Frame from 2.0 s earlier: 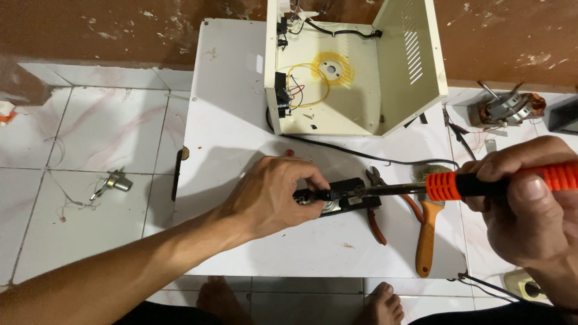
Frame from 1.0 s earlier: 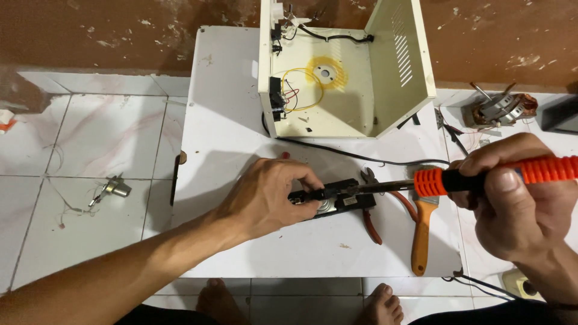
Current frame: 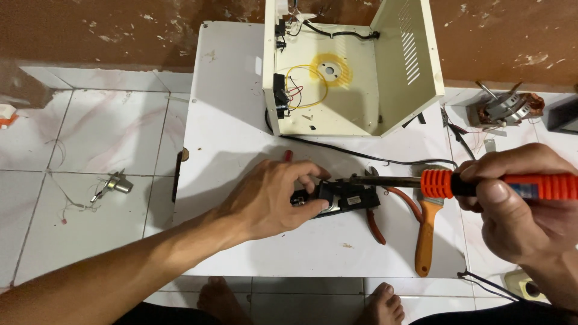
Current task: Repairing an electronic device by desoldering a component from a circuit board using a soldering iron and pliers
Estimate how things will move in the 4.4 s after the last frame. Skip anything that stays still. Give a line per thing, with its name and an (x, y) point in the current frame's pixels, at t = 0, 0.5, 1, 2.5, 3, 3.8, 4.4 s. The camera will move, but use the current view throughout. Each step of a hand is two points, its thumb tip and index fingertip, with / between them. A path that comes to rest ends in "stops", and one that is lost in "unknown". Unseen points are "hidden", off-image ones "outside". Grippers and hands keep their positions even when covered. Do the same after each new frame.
orange-handled soldering iron: (439, 183) (429, 194) (419, 205) (426, 203) (421, 203) (432, 201) (424, 201)
right hand: (492, 181)/(479, 173) (477, 193)/(463, 184) (467, 205)/(452, 194) (473, 200)/(462, 192) (467, 202)/(452, 191) (479, 196)/(467, 187) (466, 196)/(458, 189)

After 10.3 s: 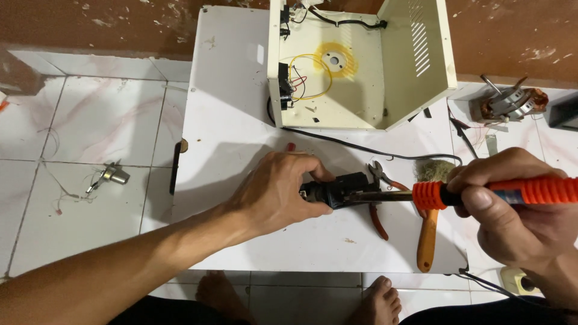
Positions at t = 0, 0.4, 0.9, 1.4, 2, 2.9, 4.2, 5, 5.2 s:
orange-handled soldering iron: (431, 195) (432, 194) (429, 195) (431, 195) (428, 196) (429, 196) (438, 191) (428, 188) (441, 184)
right hand: (475, 190)/(463, 181) (477, 186)/(462, 181) (472, 186)/(459, 180) (479, 188)/(465, 182) (470, 188)/(460, 179) (475, 191)/(461, 183) (490, 182)/(474, 182) (470, 177)/(456, 175) (495, 173)/(476, 170)

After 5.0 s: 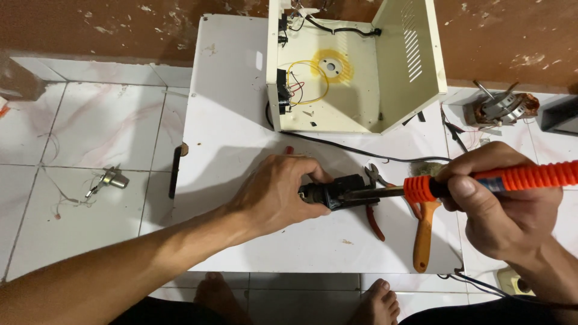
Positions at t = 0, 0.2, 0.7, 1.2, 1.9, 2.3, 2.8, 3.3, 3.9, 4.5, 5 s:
orange-handled soldering iron: (421, 189) (433, 184) (435, 171) (428, 167) (430, 169) (442, 170) (435, 169) (446, 169) (441, 172) (446, 170) (448, 172)
small black box-shaped component: (332, 196) (331, 193) (327, 171) (327, 151) (328, 155) stops
left hand: (325, 208)/(323, 193) (323, 204)/(323, 191) (323, 190)/(322, 164) (328, 169)/(326, 141) (325, 173)/(326, 147) stops
right hand: (460, 177)/(447, 175) (483, 173)/(466, 170) (487, 165)/(468, 166) (470, 172)/(466, 162) (475, 174)/(466, 160) (496, 170)/(487, 164) (485, 169)/(479, 164) (500, 168)/(490, 158) (493, 173)/(486, 164) (503, 172)/(493, 161) (507, 174)/(496, 162)

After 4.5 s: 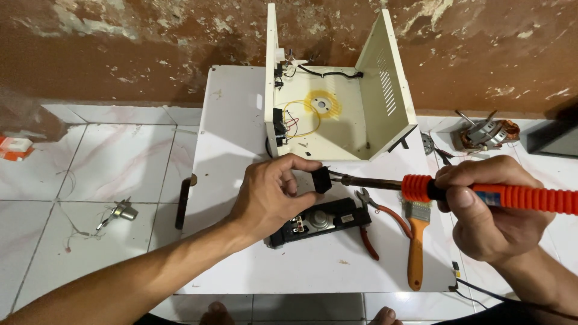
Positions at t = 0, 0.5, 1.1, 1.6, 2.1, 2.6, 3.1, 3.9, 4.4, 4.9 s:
right hand: (461, 187)/(455, 179) (464, 188)/(457, 180) (460, 190)/(452, 182) (456, 193)/(449, 182) (454, 194)/(450, 185) (456, 196)/(449, 186) (450, 195)/(444, 188) (455, 194)/(449, 185) (459, 192)/(451, 184) (462, 192)/(456, 180)

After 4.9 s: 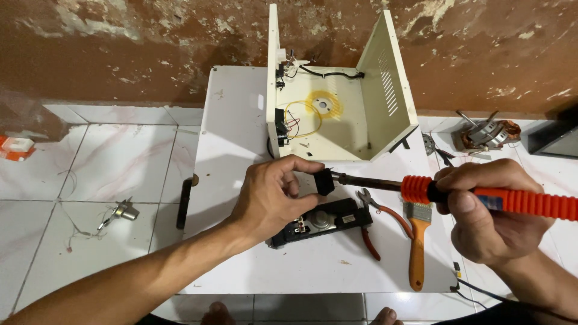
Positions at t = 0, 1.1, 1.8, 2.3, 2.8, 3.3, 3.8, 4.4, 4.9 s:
orange-handled soldering iron: (418, 190) (424, 189) stops
right hand: (464, 192)/(457, 180) (473, 191)/(464, 180) (474, 193)/(465, 181) (488, 193)/(475, 179) (478, 192)/(468, 179) (479, 195)/(468, 180) (484, 192)/(469, 180) (475, 191)/(465, 179) (483, 193)/(472, 180)

